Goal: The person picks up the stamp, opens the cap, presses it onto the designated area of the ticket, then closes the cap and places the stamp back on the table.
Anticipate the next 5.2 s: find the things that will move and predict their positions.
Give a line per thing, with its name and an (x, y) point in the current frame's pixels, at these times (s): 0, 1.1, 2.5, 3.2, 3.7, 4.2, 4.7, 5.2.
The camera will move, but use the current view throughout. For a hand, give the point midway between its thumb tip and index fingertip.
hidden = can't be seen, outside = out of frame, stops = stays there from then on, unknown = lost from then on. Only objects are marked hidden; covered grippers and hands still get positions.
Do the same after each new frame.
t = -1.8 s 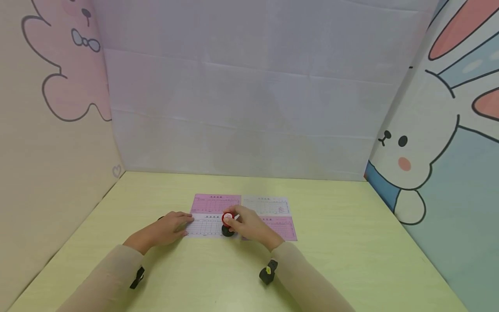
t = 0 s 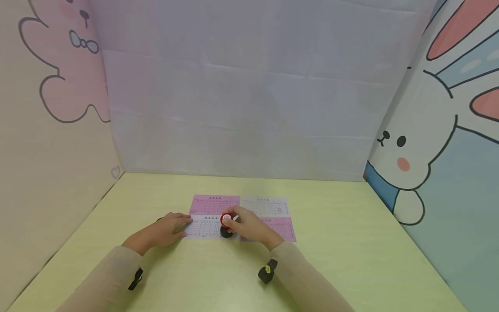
red-handled stamp with black base: (226, 225) (228, 222) (256, 216) (276, 218) (286, 221) (291, 223) (287, 226) (286, 227)
left hand: (188, 228) (188, 228) (196, 222) (228, 220) (242, 227) (245, 231) (245, 232) unknown
right hand: (221, 219) (222, 217) (252, 210) (271, 212) (281, 215) (286, 217) stops

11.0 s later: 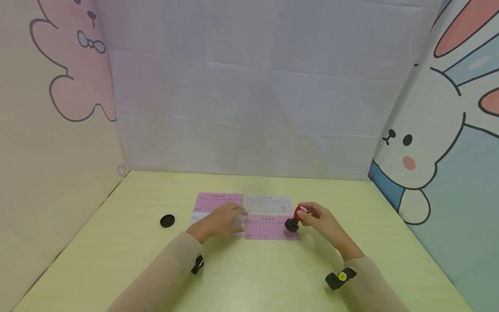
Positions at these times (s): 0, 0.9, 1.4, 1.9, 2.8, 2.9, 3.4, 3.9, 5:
red-handled stamp with black base: (296, 219) (294, 217) (293, 216) (292, 216) (293, 214) (291, 214) (286, 214) (278, 213) (265, 213)
round black stamp cap: (167, 221) (167, 221) (167, 221) (168, 221) (180, 213) (185, 212) (203, 209) (222, 208) (241, 213)
left hand: (245, 223) (197, 211) (174, 220) (170, 222) (183, 215) (187, 214) (206, 211) (225, 211) (243, 214)
right hand: (297, 209) (299, 211) (300, 212) (300, 213) (299, 212) (298, 211) (292, 211) (285, 210) (272, 213)

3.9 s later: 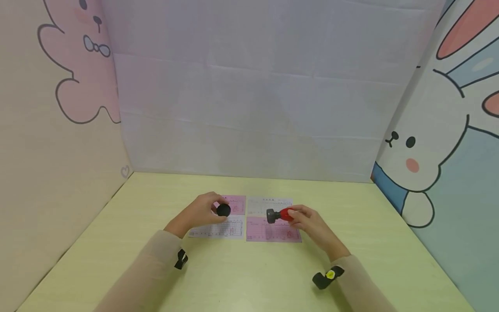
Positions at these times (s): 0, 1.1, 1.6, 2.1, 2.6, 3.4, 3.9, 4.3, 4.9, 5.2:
red-handled stamp with black base: (279, 215) (266, 215) (264, 217) (263, 216) (263, 214) (264, 211) (266, 209) (275, 210) (290, 217) (297, 218)
round black stamp cap: (223, 210) (242, 214) (248, 216) (251, 215) (251, 212) (251, 209) (254, 208) (265, 214) (285, 226) (293, 226)
left hand: (226, 213) (244, 215) (249, 218) (251, 217) (254, 215) (255, 211) (255, 210) (249, 212) (240, 212) (234, 213)
right hand: (286, 212) (273, 214) (269, 216) (270, 215) (270, 213) (271, 212) (273, 207) (282, 204) (289, 208) (296, 209)

